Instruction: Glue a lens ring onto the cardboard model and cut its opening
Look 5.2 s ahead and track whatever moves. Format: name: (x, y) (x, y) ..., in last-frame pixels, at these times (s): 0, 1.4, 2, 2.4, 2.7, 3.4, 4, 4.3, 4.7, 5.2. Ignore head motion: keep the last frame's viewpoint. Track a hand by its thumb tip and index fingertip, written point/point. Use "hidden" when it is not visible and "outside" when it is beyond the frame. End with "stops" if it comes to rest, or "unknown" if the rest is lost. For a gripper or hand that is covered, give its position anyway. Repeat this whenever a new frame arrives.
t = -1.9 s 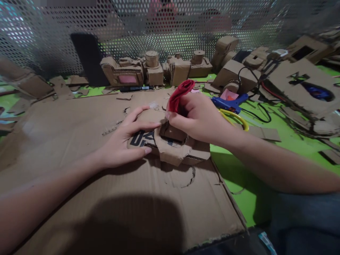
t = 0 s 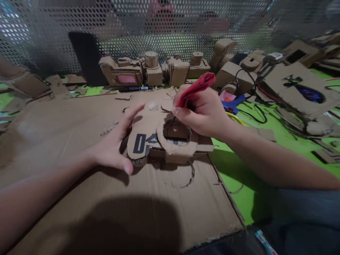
red utility knife: (190, 93) (193, 87) (182, 99) (175, 94) (175, 95) (183, 94) (183, 100) (184, 98) (185, 98) (184, 101)
cardboard camera model with lens ring and black lettering: (167, 138) (162, 130) (165, 134) (163, 130) (165, 133) (165, 135) (166, 134) (166, 134) (164, 134) (162, 134)
left hand: (135, 181)/(150, 108) (142, 134)/(129, 104) (146, 153)/(145, 105) (154, 150)/(143, 111) (153, 159)/(148, 114) (155, 160)/(154, 121) (155, 160)/(154, 121) (155, 159)/(154, 121) (153, 160)/(151, 116) (152, 159)/(145, 110)
right hand: (171, 110)/(175, 114) (167, 102)/(151, 106) (162, 114)/(160, 117) (158, 113)/(162, 114) (162, 117)/(169, 118) (165, 110)/(172, 110) (168, 110)/(173, 112) (166, 110)/(172, 113) (163, 110)/(169, 116) (159, 113)/(166, 121)

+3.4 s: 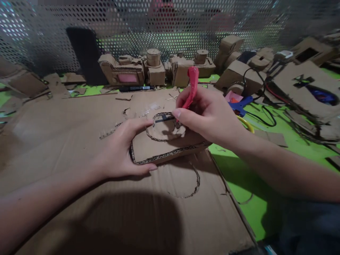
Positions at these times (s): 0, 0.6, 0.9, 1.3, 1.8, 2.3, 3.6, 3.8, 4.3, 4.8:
red utility knife: (190, 95) (190, 102) (191, 100) (192, 100) (191, 104) (193, 104) (179, 101) (168, 103) (172, 103) (173, 104)
left hand: (157, 166)/(156, 123) (157, 165)/(156, 123) (157, 165)/(156, 124) (155, 165)/(153, 119) (154, 164)/(147, 112) (154, 164)/(146, 111) (156, 163)/(147, 112) (157, 162)/(149, 111) (160, 166)/(153, 109) (160, 166)/(151, 108)
right hand: (169, 112)/(177, 113) (173, 112)/(178, 115) (171, 113)/(176, 116) (167, 113)/(174, 120) (163, 118)/(171, 125) (165, 116)/(169, 125) (154, 120)/(164, 127) (150, 122)/(158, 127) (152, 126)/(158, 128) (153, 123)/(162, 128)

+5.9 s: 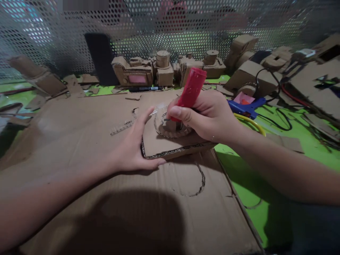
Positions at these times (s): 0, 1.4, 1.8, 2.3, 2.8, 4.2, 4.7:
red utility knife: (188, 98) (171, 104) (177, 97) (182, 95) (171, 103) (171, 104) (168, 106)
left hand: (163, 163)/(155, 106) (164, 162)/(152, 104) (165, 163)/(154, 103) (165, 166)/(152, 104) (167, 167)/(153, 103) (166, 164)/(148, 102) (167, 164)/(149, 103)
right hand: (165, 112)/(168, 120) (154, 119)/(161, 126) (154, 112)/(162, 121) (158, 105)/(162, 118) (155, 120)/(167, 122) (152, 117)/(179, 126) (150, 119)/(179, 126)

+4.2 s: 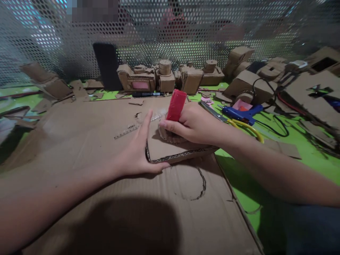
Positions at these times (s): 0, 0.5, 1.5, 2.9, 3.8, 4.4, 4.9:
red utility knife: (174, 110) (171, 113) (173, 105) (181, 108) (181, 108) (165, 115) (192, 116)
cardboard camera model with lens ring and black lettering: (179, 140) (179, 140) (178, 142) (174, 143) (173, 144) (173, 145) (169, 125)
left hand: (168, 168)/(152, 107) (169, 168)/(153, 108) (173, 170)/(156, 108) (166, 174)/(162, 146) (169, 175)/(161, 146) (170, 177)/(161, 149) (143, 137)/(146, 106)
right hand: (156, 122)/(181, 131) (154, 124)/(181, 131) (154, 114)/(176, 127) (157, 119)/(185, 133) (156, 116)/(180, 132) (150, 125)/(174, 135) (162, 134)/(168, 129)

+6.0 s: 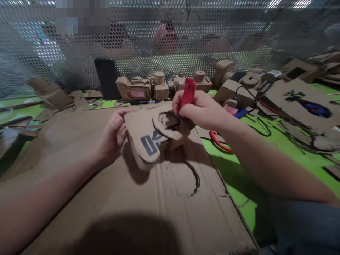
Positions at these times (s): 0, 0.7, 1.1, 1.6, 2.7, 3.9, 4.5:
red utility knife: (188, 99) (176, 112) (185, 109) (185, 107) (181, 112) (177, 98) (170, 108)
cardboard camera model with lens ring and black lettering: (157, 133) (167, 149) (169, 147) (169, 148) (171, 147) (170, 147) (176, 144)
left hand: (127, 127)/(137, 112) (160, 175)/(169, 143) (161, 175)/(171, 139) (162, 176)/(171, 140) (167, 177)/(172, 141) (140, 166)/(147, 109) (157, 157)/(159, 129)
right hand: (178, 109)/(178, 112) (165, 119)/(179, 122) (172, 116)/(186, 119) (174, 118)/(185, 119) (175, 121)/(185, 122) (160, 108)/(171, 119) (162, 117)/(172, 120)

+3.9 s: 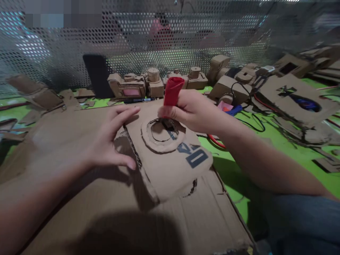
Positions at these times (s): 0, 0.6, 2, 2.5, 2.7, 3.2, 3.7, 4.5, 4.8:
red utility knife: (172, 96) (165, 106) (160, 114) (169, 105) (165, 115) (165, 112) (168, 112) (186, 91) (195, 83)
cardboard camera model with lens ring and black lettering: (165, 147) (172, 143) (172, 147) stops
left hand: (135, 169)/(140, 108) (153, 158)/(154, 129) (149, 168)/(151, 120) (149, 168)/(152, 121) (148, 167)/(151, 120) (149, 169)/(152, 120) (150, 169)/(152, 121) (146, 169)/(155, 122) (167, 134)/(162, 129)
right hand: (153, 107)/(166, 118) (157, 116)/(168, 119) (158, 122)/(166, 122) (162, 115)/(174, 118) (160, 122)/(172, 122) (161, 121)/(171, 120) (163, 120)/(175, 121) (175, 95)/(186, 102) (184, 84)/(189, 94)

